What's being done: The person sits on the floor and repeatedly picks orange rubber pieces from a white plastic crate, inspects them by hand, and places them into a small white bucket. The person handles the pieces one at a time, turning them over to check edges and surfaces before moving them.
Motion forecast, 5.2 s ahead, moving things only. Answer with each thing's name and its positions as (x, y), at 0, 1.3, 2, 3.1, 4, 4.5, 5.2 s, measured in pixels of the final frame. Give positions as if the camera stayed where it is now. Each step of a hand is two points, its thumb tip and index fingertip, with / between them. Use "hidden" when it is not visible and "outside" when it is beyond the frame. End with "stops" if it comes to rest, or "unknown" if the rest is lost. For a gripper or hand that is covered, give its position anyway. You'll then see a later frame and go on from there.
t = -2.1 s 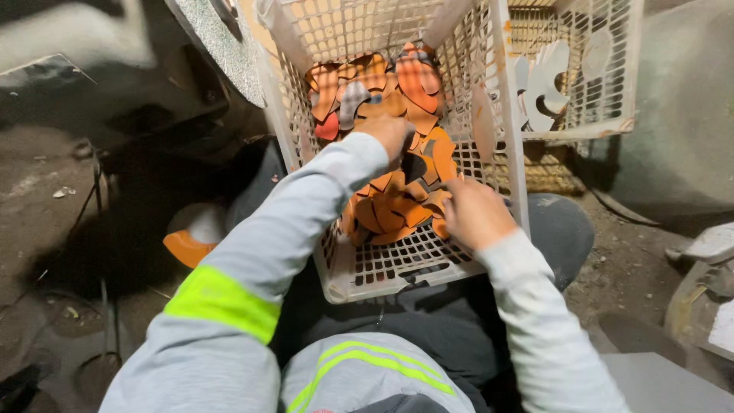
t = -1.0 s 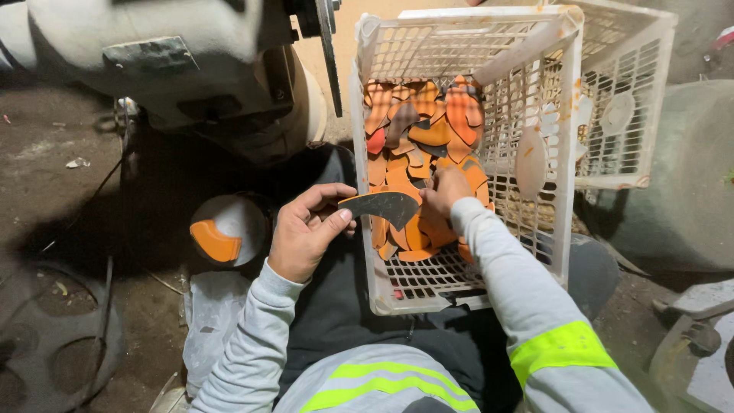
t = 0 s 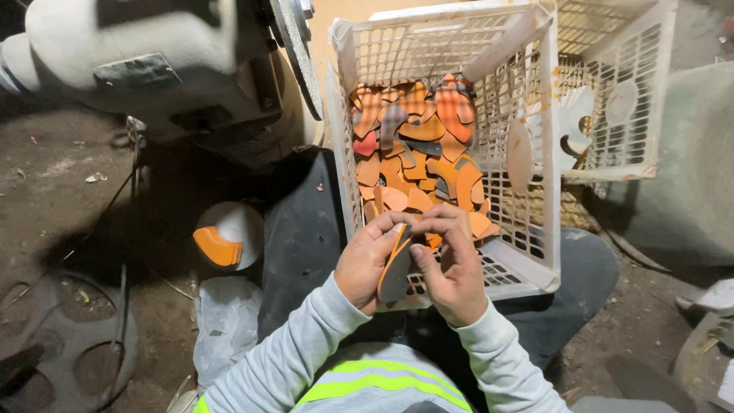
curved orange rubber piece with dark face: (391, 262) (406, 249) (394, 249) (341, 240) (352, 243) (399, 247) (375, 261)
curved orange rubber piece with dark face: (398, 268) (416, 250) (400, 252) (360, 250) (365, 248) (381, 254) (362, 241)
curved orange rubber piece with dark face: hidden (417, 133) (417, 133) (417, 128) (436, 189) (441, 231) (422, 243)
left hand: (399, 223)/(413, 225) (397, 227)/(408, 208) (379, 209)/(397, 202) (343, 231)/(355, 208) (350, 226)/(357, 200) (387, 226)/(386, 208) (379, 221)/(387, 211)
right hand: (411, 248)/(420, 225) (416, 280)/(420, 253) (417, 304)/(414, 267) (428, 154)/(436, 146) (451, 176)/(457, 177) (450, 246)/(429, 226) (423, 262)/(424, 232)

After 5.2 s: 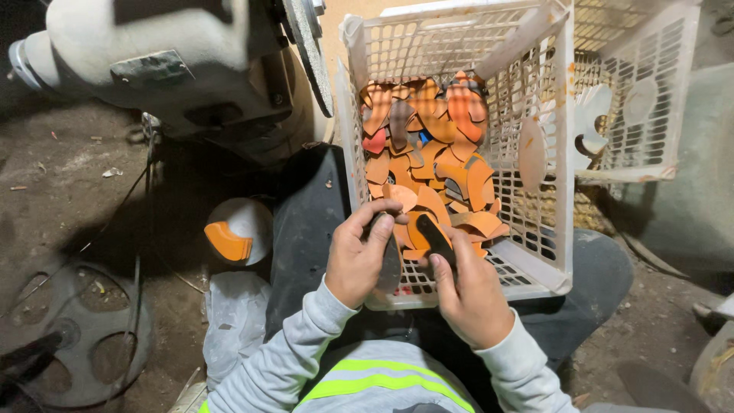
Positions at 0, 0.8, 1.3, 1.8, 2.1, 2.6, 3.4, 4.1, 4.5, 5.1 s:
curved orange rubber piece with dark face: (388, 255) (400, 246) (401, 257) (352, 245) (235, 246) (215, 245) (216, 238) stops
curved orange rubber piece with dark face: (373, 235) (362, 278) (369, 280) (320, 286) (255, 287) (206, 287) hidden hidden hidden hidden
curved orange rubber piece with dark face: (435, 239) (407, 244) (408, 254) (349, 244) (233, 246) (214, 245) (216, 238) stops
left hand: (391, 216)/(398, 206) (384, 214)/(403, 200) (395, 232)/(404, 207) (342, 258)/(336, 245) (217, 251)/(210, 243) (204, 250)/(200, 246) (366, 198)/(368, 194) (398, 101)/(406, 100) stops
right hand: (434, 259)/(435, 228) (423, 296)/(419, 260) (412, 298)/(423, 275) (362, 288)/(360, 269) (297, 296)/(277, 261) (346, 267)/(342, 240) (451, 198)/(447, 185) (442, 137)/(455, 114) (414, 124)/(427, 110) (433, 186)/(434, 168)

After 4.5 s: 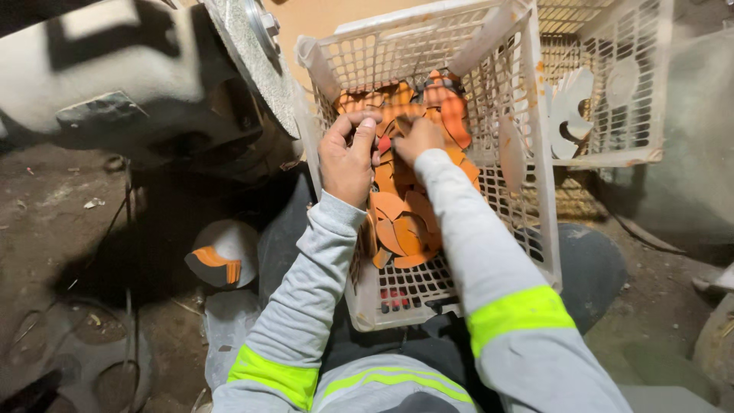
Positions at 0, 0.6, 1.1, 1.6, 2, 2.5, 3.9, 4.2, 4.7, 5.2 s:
curved orange rubber piece: hidden hidden hidden hidden (424, 103) (359, 281) (359, 277) (360, 277) hidden hidden
curved orange rubber piece with brown face: hidden hidden hidden hidden hidden hidden hidden (430, 149) (462, 151) (459, 141)
left hand: (369, 119)/(379, 118) (370, 121)/(376, 120) (420, 117)/(425, 115) (421, 152)/(418, 144) (425, 111)/(410, 97) (362, 264)/(356, 251) (359, 265)/(356, 249) (360, 267)/(354, 249) (423, 157)/(401, 142) (374, 127)/(374, 115)
right hand: (394, 131)/(406, 115) (418, 192)/(418, 173) (421, 248)/(435, 235) (451, 174)/(457, 168) (451, 174)/(451, 173) (410, 167)/(418, 150) (386, 164)/(388, 146) (387, 166)/(384, 148) (476, 146)/(488, 136) (477, 150)/(482, 133)

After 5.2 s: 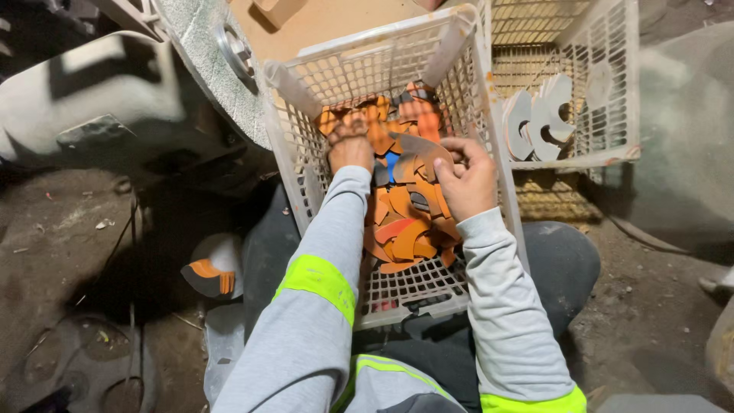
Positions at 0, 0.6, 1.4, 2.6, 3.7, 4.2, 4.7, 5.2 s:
curved orange rubber piece: hidden (401, 193) (387, 234) (429, 223) (422, 222) (422, 228) (435, 226) (435, 221)
curved orange rubber piece with brown face: (422, 154) (455, 155) (398, 245) (434, 222) (428, 222) (428, 227) (435, 226) (435, 221)
orange rubber piece with grey face: hidden hidden hidden hidden (381, 104) (410, 154) hidden hidden
left hand: (354, 144)/(354, 133) (392, 189)/(397, 171) (373, 228)/(379, 210) (408, 201)/(396, 182) (388, 130)/(375, 131) (411, 139)/(409, 137) (399, 107)/(394, 98) (398, 120)/(390, 111)
right hand: (439, 161)/(443, 145) (479, 155)/(462, 147) (400, 280)/(403, 250) (435, 253)/(440, 234) (432, 252)/(436, 234) (429, 250)/(441, 222) (427, 233)/(432, 225) (432, 230)/(434, 218)

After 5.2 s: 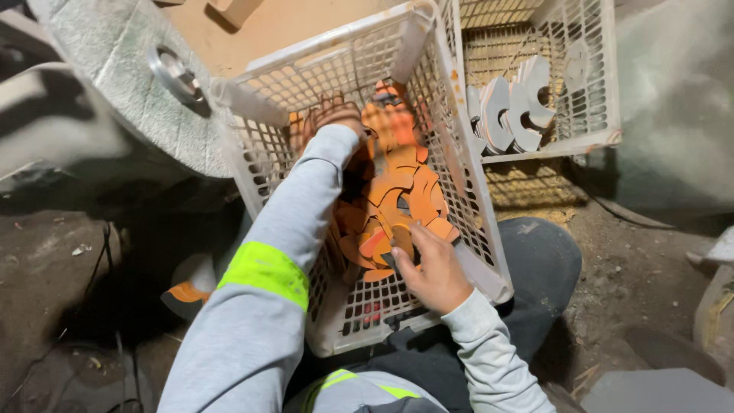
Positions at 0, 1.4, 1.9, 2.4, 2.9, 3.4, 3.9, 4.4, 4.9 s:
curved orange rubber piece: (401, 241) (345, 291) (342, 306) (300, 284) (305, 289) (328, 300) (314, 299) (308, 345) (308, 368)
curved orange rubber piece with brown face: (401, 241) (345, 291) (342, 306) (300, 284) (305, 289) (328, 300) (316, 299) (308, 345) (308, 368)
curved orange rubber piece with brown face: hidden hidden hidden hidden (377, 214) (346, 275) (322, 297) (311, 344) (310, 368)
left hand: (363, 128)/(355, 119) (318, 258)/(335, 237) (326, 286)/(341, 257) (276, 265)/(285, 236) (287, 270)/(295, 243) (314, 275)/(328, 253) (304, 278)/(317, 254) (300, 332)/(309, 305) (307, 352)/(322, 324)
right hand: (398, 251)/(401, 237) (359, 350)/(351, 314) (358, 347)/(359, 323) (398, 231)/(406, 222) (381, 224)/(386, 211) (353, 283)/(352, 267) (328, 335)/(322, 304) (337, 328)/(331, 318) (312, 187)/(289, 168)

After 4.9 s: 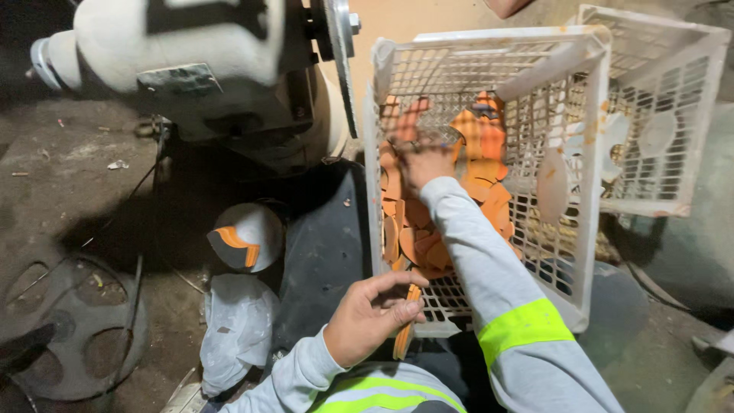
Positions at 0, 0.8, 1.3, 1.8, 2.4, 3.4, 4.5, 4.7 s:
curved orange rubber piece: (407, 321) (410, 303) (415, 303) (449, 293) (449, 294) (433, 304) (431, 318) (420, 318)
curved orange rubber piece with brown face: (407, 321) (410, 303) (415, 303) (449, 293) (451, 294) (496, 276) (461, 286) (456, 298)
curved orange rubber piece with brown face: (409, 322) (412, 304) (417, 303) (453, 293) (454, 295) (496, 276) (461, 286) (456, 298)
curved orange rubber piece with brown face: hidden hidden (441, 137) (477, 274) (458, 294) (496, 276) (463, 287) (458, 298)
left hand: (416, 306)/(425, 285) (419, 293)/(432, 272) (419, 287)/(431, 264) (447, 265)/(452, 244) (449, 276)/(454, 253) (454, 254)/(456, 252) (454, 270)/(471, 254) (450, 269)/(461, 258)
right hand: (406, 159)/(391, 134) (384, 125)/(409, 93) (448, 139)/(449, 141) (480, 301)/(485, 270) (456, 326)/(461, 289) (524, 287)/(499, 263) (471, 334)/(474, 301) (463, 336)/(463, 302)

